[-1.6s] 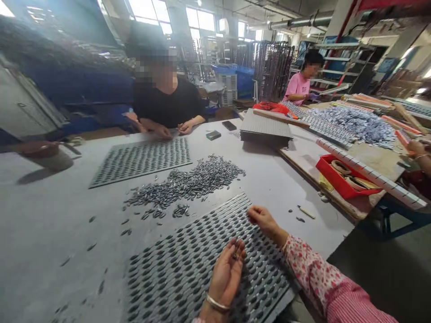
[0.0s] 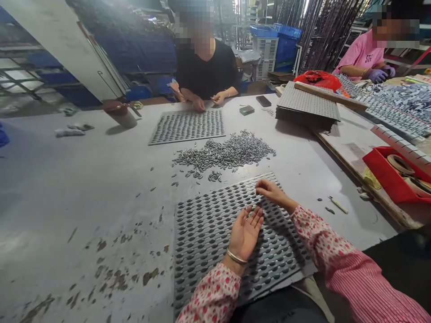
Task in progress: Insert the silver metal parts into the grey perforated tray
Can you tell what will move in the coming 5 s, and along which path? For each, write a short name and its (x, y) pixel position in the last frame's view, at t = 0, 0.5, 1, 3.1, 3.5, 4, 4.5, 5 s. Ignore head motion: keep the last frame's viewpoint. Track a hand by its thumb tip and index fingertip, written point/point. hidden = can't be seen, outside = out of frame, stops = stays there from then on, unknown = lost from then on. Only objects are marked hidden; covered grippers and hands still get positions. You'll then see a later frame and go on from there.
handful of silver metal parts: (215, 177) (215, 177) (214, 180) (251, 212) (245, 231) (250, 228) (246, 227) (249, 218)
left hand: (245, 210)/(251, 209) (246, 217)/(248, 214) (220, 186)/(217, 184) (243, 202)/(246, 200) (247, 221)/(248, 218) (251, 218)/(252, 217) (248, 215)/(249, 215) (248, 209)/(251, 207)
right hand: (256, 194)/(253, 195) (254, 190)/(252, 190) (273, 177)/(270, 178) unknown

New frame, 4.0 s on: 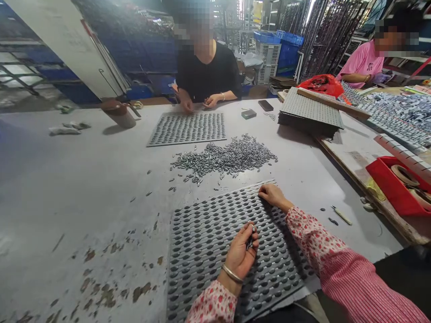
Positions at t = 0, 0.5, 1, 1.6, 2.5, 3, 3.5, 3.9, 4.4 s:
handful of silver metal parts: (251, 239) (247, 237) (250, 227) (251, 232) (255, 227) (255, 234) stops
left hand: (251, 227)/(252, 225) (248, 223)/(249, 223) (248, 217)/(251, 215) (249, 218)/(253, 218) (256, 217)/(256, 214) (256, 222)/(258, 219) (258, 217)/(254, 217) (254, 220)/(255, 215) (253, 221)/(256, 219)
right hand: (261, 193)/(260, 194) (251, 195)/(253, 196) (257, 202)/(258, 206) (266, 191)/(267, 192) (258, 223)/(258, 224) (274, 190)/(272, 190) (261, 210)/(261, 211) (271, 191)/(269, 193) (278, 189)/(276, 188)

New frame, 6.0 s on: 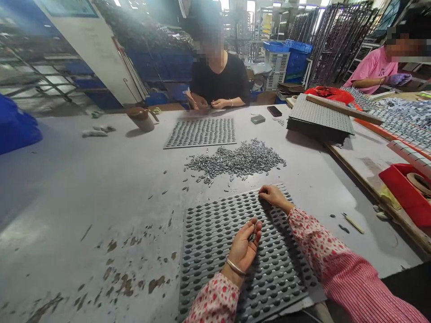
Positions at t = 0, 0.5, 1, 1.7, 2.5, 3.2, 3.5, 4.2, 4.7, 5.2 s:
handful of silver metal parts: (253, 234) (254, 233) (254, 229) (253, 227) (254, 230) (252, 230) (252, 223) (255, 228) (256, 225) (256, 222)
left hand: (256, 228)/(255, 221) (256, 222)/(255, 219) (255, 221)/(256, 216) (248, 215)/(254, 212) (253, 223)/(255, 219) (253, 218)/(251, 218) (251, 217)/(252, 212) (255, 219)/(255, 215) stops
right hand: (262, 194)/(260, 195) (259, 202)/(258, 203) (260, 193)/(260, 195) (253, 215)/(251, 214) (260, 191)/(257, 191) (255, 201)/(256, 204) (260, 197)/(259, 200) (260, 196)/(261, 199) (259, 210)/(260, 211) (264, 199)/(262, 201)

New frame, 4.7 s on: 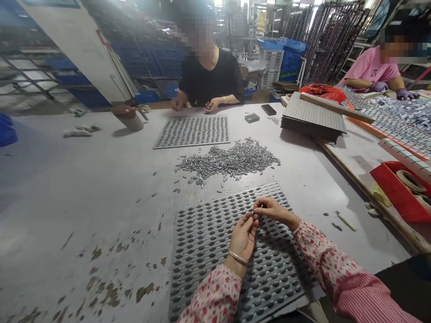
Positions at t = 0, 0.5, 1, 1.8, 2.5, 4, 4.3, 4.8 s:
handful of silver metal parts: (251, 225) (250, 223) (254, 227) (252, 225) (253, 231) (257, 220) (255, 221) (258, 217)
left hand: (251, 218)/(250, 215) (251, 218)/(250, 213) (254, 222)/(255, 217) (251, 219)/(252, 216) (254, 219)/(254, 218) (251, 213)/(259, 210) (249, 211)/(259, 208) (256, 221)/(258, 216)
right hand: (253, 210)/(255, 212) (258, 199)/(256, 200) (260, 191)/(259, 192) (264, 192)/(263, 193) (262, 193)/(262, 195) (265, 193)/(265, 194) (253, 225)/(252, 220) (268, 186)/(267, 187)

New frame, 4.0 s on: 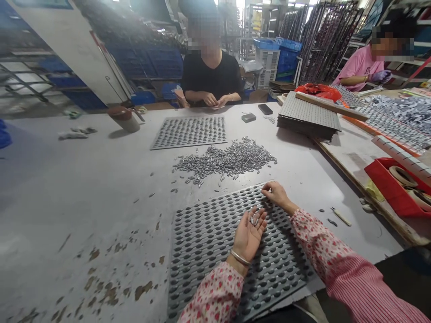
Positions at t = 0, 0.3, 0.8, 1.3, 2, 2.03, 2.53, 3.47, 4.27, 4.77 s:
handful of silver metal parts: hidden hidden hidden hidden hidden hidden hidden (225, 165) (216, 177) (253, 224)
left hand: (248, 211)/(256, 208) (246, 209)/(256, 206) (254, 218)/(256, 213) (253, 219)/(253, 217) (253, 215)/(251, 214) (252, 215)/(251, 214) (250, 213)/(251, 211) (236, 171)/(230, 166) (217, 167)/(217, 170) (254, 213)/(257, 213)
right hand: (262, 192)/(263, 192) (251, 222)/(249, 218) (265, 184)/(264, 186) (264, 180)/(263, 184) (262, 187)/(262, 188) (261, 189)/(261, 189) (262, 186)/(260, 190) (275, 185)/(275, 187) (270, 179)/(268, 181) (261, 207)/(258, 206)

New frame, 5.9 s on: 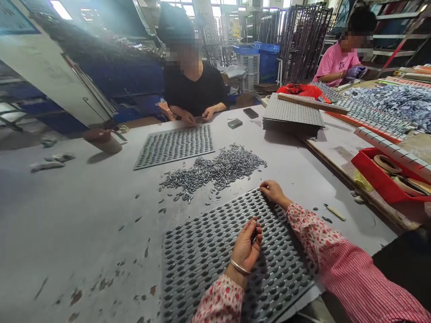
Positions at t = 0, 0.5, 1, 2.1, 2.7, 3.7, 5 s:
right hand: (262, 188)/(260, 189) (261, 188)/(258, 189) (256, 212)/(257, 213) (258, 225)/(258, 221) (262, 189)/(263, 191) (256, 213)/(257, 212) (261, 192)/(261, 193)

